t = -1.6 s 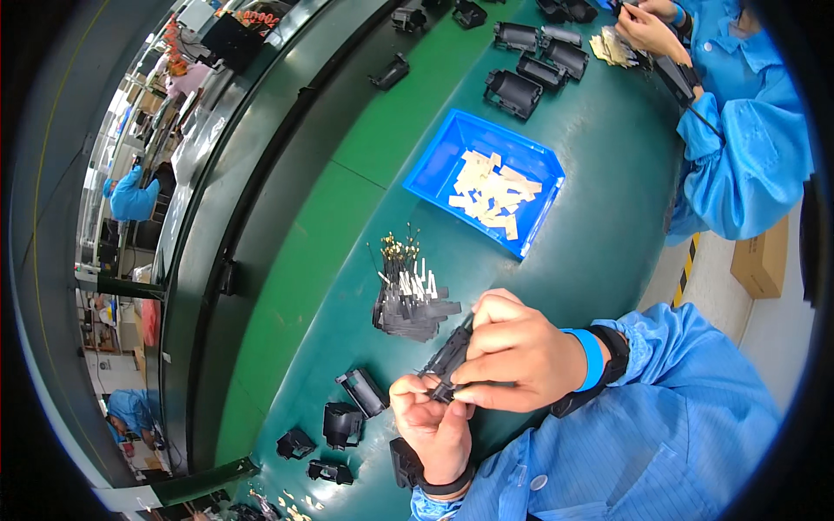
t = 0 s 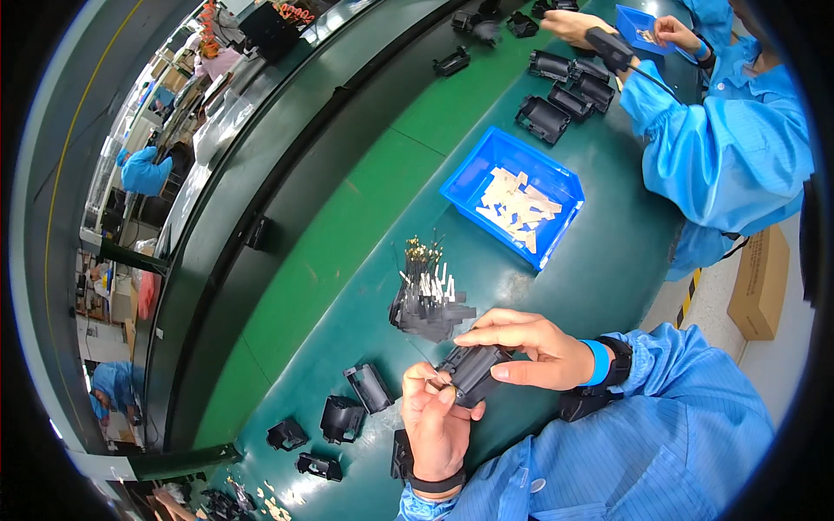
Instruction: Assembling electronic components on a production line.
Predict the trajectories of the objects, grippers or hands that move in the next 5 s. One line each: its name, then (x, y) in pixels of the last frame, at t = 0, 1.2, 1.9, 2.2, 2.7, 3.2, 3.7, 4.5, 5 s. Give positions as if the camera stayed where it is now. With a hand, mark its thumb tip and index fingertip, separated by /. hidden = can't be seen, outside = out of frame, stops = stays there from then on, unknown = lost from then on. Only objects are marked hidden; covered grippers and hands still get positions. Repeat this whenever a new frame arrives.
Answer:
black plastic housing: (473, 371) (456, 369) (442, 367) (430, 364) (430, 366) (422, 374) (416, 380) (419, 376) (417, 369)
left hand: (446, 388)/(432, 377) (452, 406)/(397, 361) (462, 391)/(407, 367) (454, 397)/(395, 375) (452, 406)/(395, 379) (450, 412)/(393, 393) (451, 407)/(397, 400) (468, 416)/(404, 397) (445, 405)/(393, 391)
right hand: (494, 375)/(462, 342) (498, 371)/(478, 337) (473, 386)/(478, 376) (466, 399)/(468, 389) (477, 404)/(471, 393) (463, 402)/(458, 388) (461, 403)/(452, 395) (461, 404)/(455, 396) (461, 398)/(459, 390)

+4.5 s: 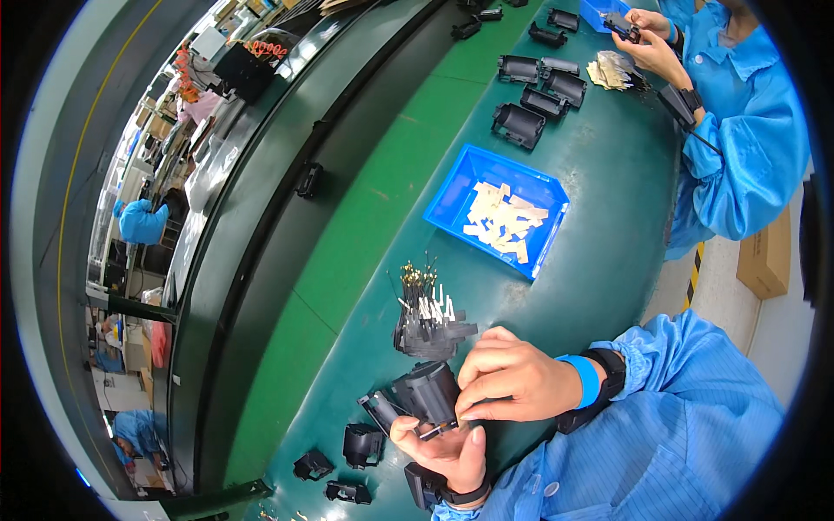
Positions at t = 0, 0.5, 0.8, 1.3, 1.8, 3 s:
black plastic housing: (427, 397) (425, 390) (427, 390) (410, 394) (420, 381) (464, 384)
left hand: (479, 430)/(415, 418) (457, 421)/(406, 413) (459, 422)/(415, 416) (440, 410)/(386, 403) (435, 419)/(392, 402) (498, 419)/(408, 382)
right hand: (471, 419)/(464, 412) (469, 413)/(466, 406) (469, 414)/(468, 405) (455, 414)/(450, 408) (505, 302)/(507, 291) (473, 386)/(452, 348)

